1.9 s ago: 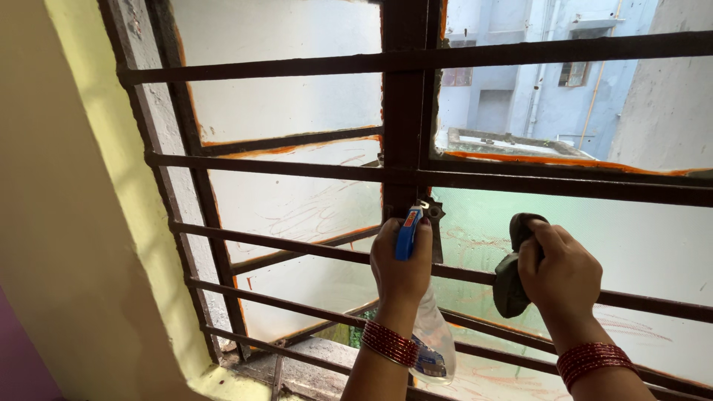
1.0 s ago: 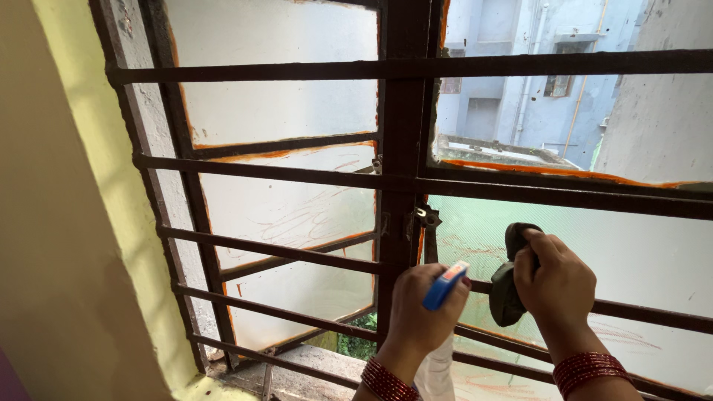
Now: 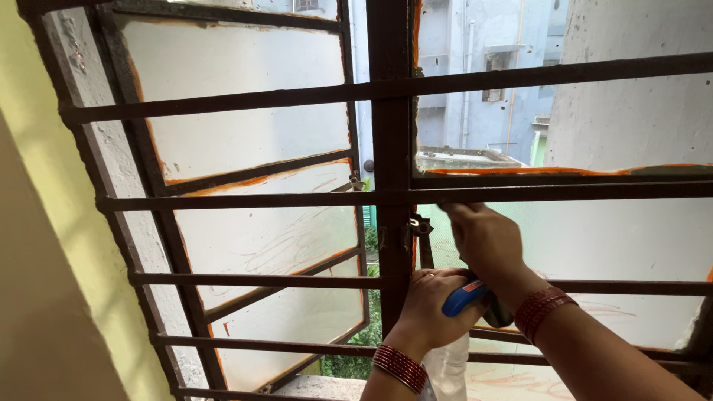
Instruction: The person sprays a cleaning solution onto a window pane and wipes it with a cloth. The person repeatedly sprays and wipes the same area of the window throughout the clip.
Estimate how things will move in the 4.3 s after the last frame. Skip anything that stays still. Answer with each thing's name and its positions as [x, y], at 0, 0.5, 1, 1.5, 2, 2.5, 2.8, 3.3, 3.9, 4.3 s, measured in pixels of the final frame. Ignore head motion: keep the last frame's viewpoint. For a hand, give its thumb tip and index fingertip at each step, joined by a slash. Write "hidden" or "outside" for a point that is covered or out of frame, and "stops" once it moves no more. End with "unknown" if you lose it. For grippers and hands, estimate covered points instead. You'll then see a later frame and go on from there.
clear spray bottle with blue nozzle: [450, 352] [449, 353] [451, 356] [451, 358] [450, 354] [450, 354] [453, 355] [455, 357] [428, 327] [416, 342]
dark green cloth: [497, 306] [492, 292] [493, 292] [490, 307] [489, 306] [505, 278] stops
left hand: [486, 309]/[477, 295] [482, 309]/[473, 301] [484, 304]/[474, 305] [485, 304]/[472, 292] [486, 302]/[478, 285] [478, 307]/[474, 307] [480, 306]/[475, 306] [482, 304]/[476, 302] [417, 253]/[421, 254] [411, 260]/[410, 269]
right hand: [452, 216]/[447, 205] [451, 223]/[425, 208] [458, 224]/[423, 204] [448, 219]/[417, 189] [449, 228]/[419, 196] [514, 224]/[500, 201] [501, 232]/[503, 221] [504, 232]/[500, 221] [503, 228]/[507, 229] [509, 226]/[522, 227]

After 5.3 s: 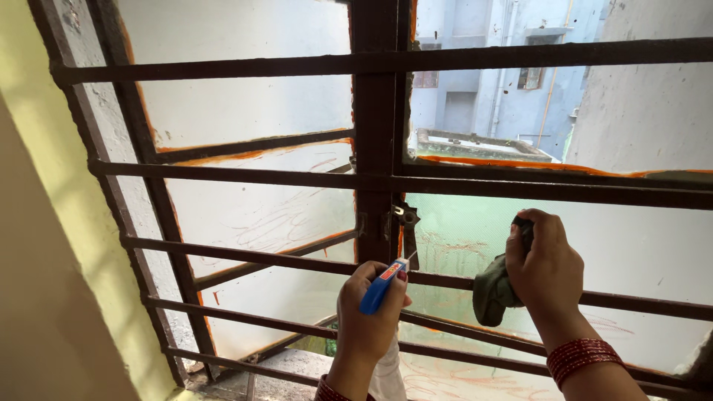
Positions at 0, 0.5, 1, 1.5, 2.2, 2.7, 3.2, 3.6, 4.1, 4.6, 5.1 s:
clear spray bottle with blue nozzle: [387, 351] [404, 347] [419, 345] [420, 350] [424, 358] [424, 362] [428, 356] [444, 350] [446, 340] [439, 351] [440, 349]
dark green cloth: [495, 283] [495, 283] [494, 282] [495, 284] [479, 299] [494, 294] [503, 288] [616, 298] [506, 271] [519, 289] [513, 313]
left hand: [402, 273]/[400, 282] [413, 270]/[413, 282] [448, 273]/[435, 264] [467, 321]/[459, 299] [469, 319]/[460, 298] [469, 316]/[458, 296] [471, 314]/[459, 291] [471, 314]/[461, 294] [469, 318]/[461, 298] [470, 318]/[459, 298] [465, 331]/[460, 310]
right hand: [512, 229]/[526, 215] [513, 230]/[526, 218] [512, 229]/[524, 214] [519, 227]/[524, 225] [453, 236]/[453, 231] [479, 240]/[470, 234] [500, 237]/[489, 227] [652, 241]/[663, 238] [491, 228]/[490, 223] [504, 237]/[506, 232] [443, 265]/[395, 249]

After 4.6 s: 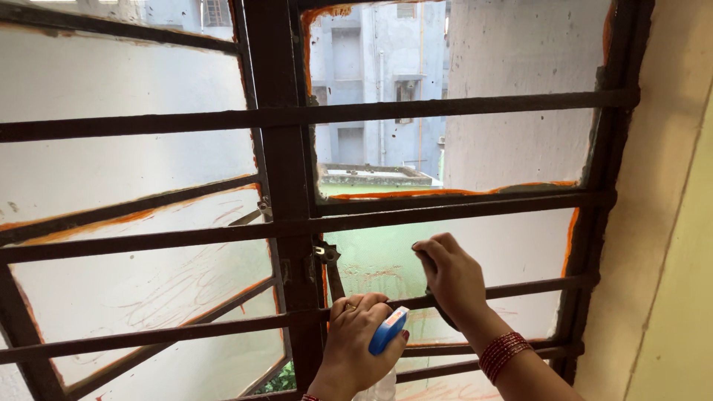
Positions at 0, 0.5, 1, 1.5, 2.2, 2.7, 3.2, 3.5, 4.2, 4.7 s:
clear spray bottle with blue nozzle: [383, 376] [383, 374] [374, 394] [375, 392] [379, 389] [383, 384] [380, 390] [382, 391] [374, 392] [371, 391]
dark green cloth: [437, 297] [436, 320] [424, 331] [422, 333] [412, 332] [422, 298] [420, 298] [419, 298] [417, 297] [502, 337]
metal window latch handle: [333, 271] [333, 271] [347, 263] [347, 258] [350, 248] [340, 237] [334, 245] [331, 247] stops
right hand: [416, 254]/[417, 250] [369, 292]/[323, 287] [384, 288]/[354, 273] [379, 267]/[367, 251] [368, 246]/[371, 241] [348, 249]/[351, 228] [354, 253]/[318, 221] [349, 262]/[321, 226] [406, 248]/[406, 231] [512, 248]/[511, 235]

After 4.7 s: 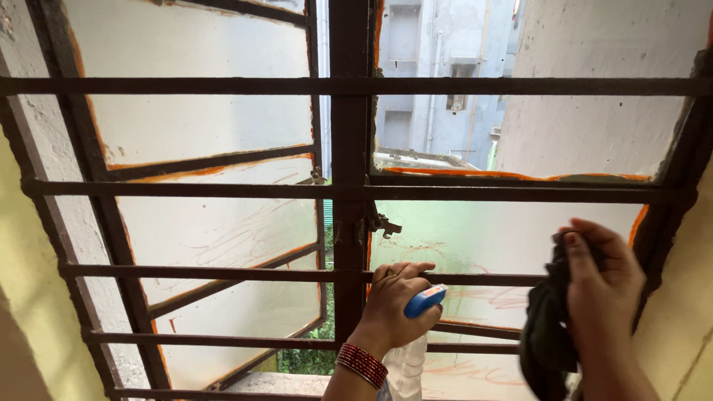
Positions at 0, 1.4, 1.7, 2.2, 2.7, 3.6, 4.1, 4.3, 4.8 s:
clear spray bottle with blue nozzle: [408, 354] [364, 344] [370, 346] [379, 366] [390, 362] [393, 363] [398, 359] [397, 360] [402, 356]
dark green cloth: [548, 323] [448, 304] [448, 303] [447, 300] [448, 301] [446, 302] [440, 299] [443, 307] [442, 308]
left hand: [433, 312]/[431, 301] [372, 266]/[369, 277] [379, 268]/[375, 276] [420, 326]/[402, 307] [421, 324]/[408, 308] stops
right hand: [572, 236]/[572, 223] [428, 236]/[430, 235] [428, 235]/[430, 233] [430, 236]/[430, 226] [426, 230]/[427, 229] [413, 237]/[417, 238] [416, 238]/[423, 238] [415, 240]/[421, 240] [409, 240]/[414, 241]

